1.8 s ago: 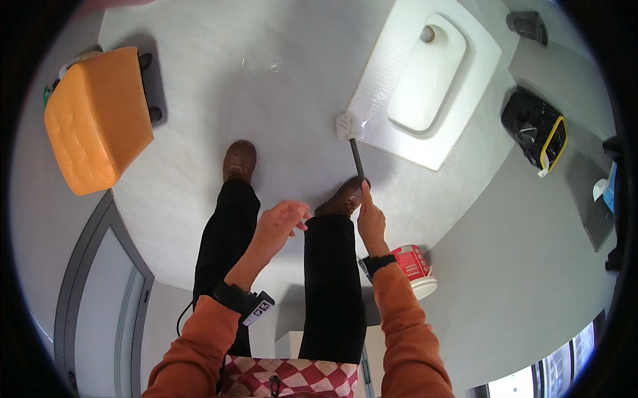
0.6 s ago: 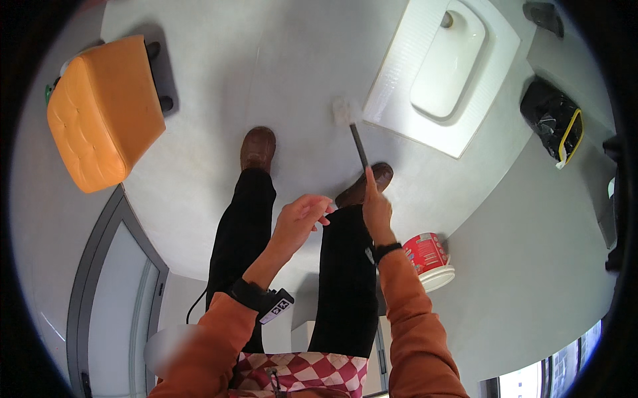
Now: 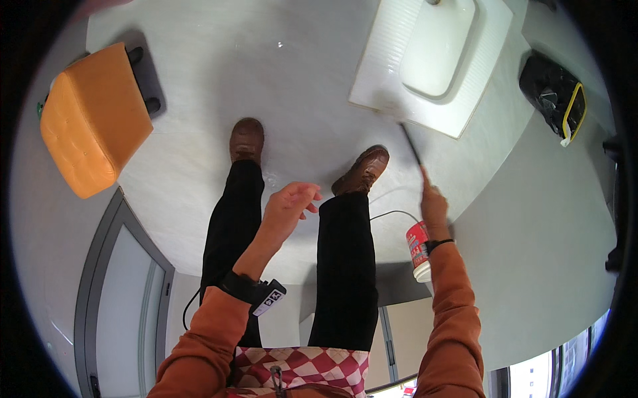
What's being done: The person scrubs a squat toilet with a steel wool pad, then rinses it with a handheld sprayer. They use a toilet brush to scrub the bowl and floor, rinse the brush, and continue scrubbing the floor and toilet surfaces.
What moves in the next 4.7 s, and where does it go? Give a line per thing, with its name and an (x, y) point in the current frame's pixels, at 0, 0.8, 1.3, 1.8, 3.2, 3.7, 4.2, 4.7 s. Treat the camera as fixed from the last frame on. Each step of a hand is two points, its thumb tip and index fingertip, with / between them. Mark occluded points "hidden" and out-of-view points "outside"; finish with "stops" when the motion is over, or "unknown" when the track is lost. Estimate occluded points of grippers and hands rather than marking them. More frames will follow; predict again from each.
toilet brush with dark handle: (407, 135) (396, 149) (433, 161) (445, 152) (381, 135) (389, 137) (435, 157) (434, 157)
left hand: (312, 189)/(318, 191) (342, 189)/(339, 191) (398, 193)/(389, 194) (397, 169)/(388, 172) (409, 169)/(401, 173) stops
right hand: (429, 192)/(425, 166) (421, 190)/(417, 171) (432, 202)/(440, 189) (433, 191)/(443, 181) (404, 182)/(402, 161) (420, 180)/(413, 159) (444, 197)/(448, 181) (432, 198)/(440, 186)

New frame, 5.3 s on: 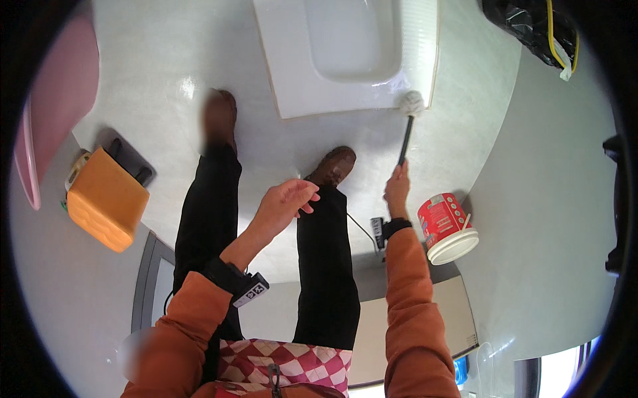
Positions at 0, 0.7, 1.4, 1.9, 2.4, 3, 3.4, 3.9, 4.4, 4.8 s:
toilet brush with dark handle: (408, 131) (397, 132) (298, 107) (317, 31) outside (375, 67) (333, 121) (362, 82) (355, 129) (375, 54)
right hand: (395, 170)/(402, 162) (391, 173)/(401, 162) (327, 165)/(321, 136) (339, 91)/(338, 62) (307, 44)/(303, 21) (362, 125)/(363, 106) (356, 179)/(352, 154) (369, 144)/(376, 118) (377, 178)/(379, 159) (394, 95)/(398, 80)

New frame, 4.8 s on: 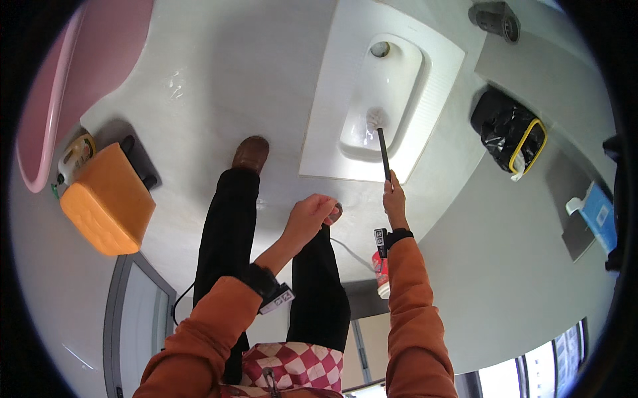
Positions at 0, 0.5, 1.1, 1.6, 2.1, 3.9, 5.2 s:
toilet brush with dark handle: (383, 145) (429, 87) (414, 107) (421, 88) (400, 84) (399, 125) (386, 119)
left hand: (332, 202)/(334, 205) (331, 182)/(336, 186) (347, 193)/(349, 195) (340, 190)/(344, 193) (341, 194)/(345, 195) (350, 200)/(353, 201) (350, 199)/(352, 202)
right hand: (387, 180)/(392, 169) (452, 130)/(446, 109) (437, 139)/(429, 120) (438, 125)/(434, 106) (405, 112)/(405, 104) (419, 158)/(413, 144) (394, 157)/(395, 140)

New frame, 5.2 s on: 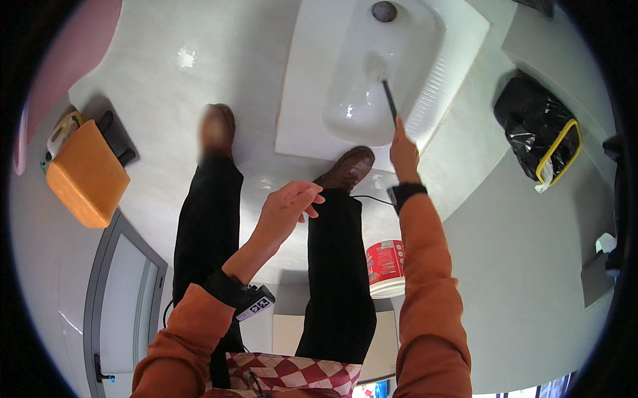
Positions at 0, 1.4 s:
toilet brush with dark handle: (389, 95) (421, 137)
right hand: (395, 141)/(398, 121) (423, 181)/(429, 168)

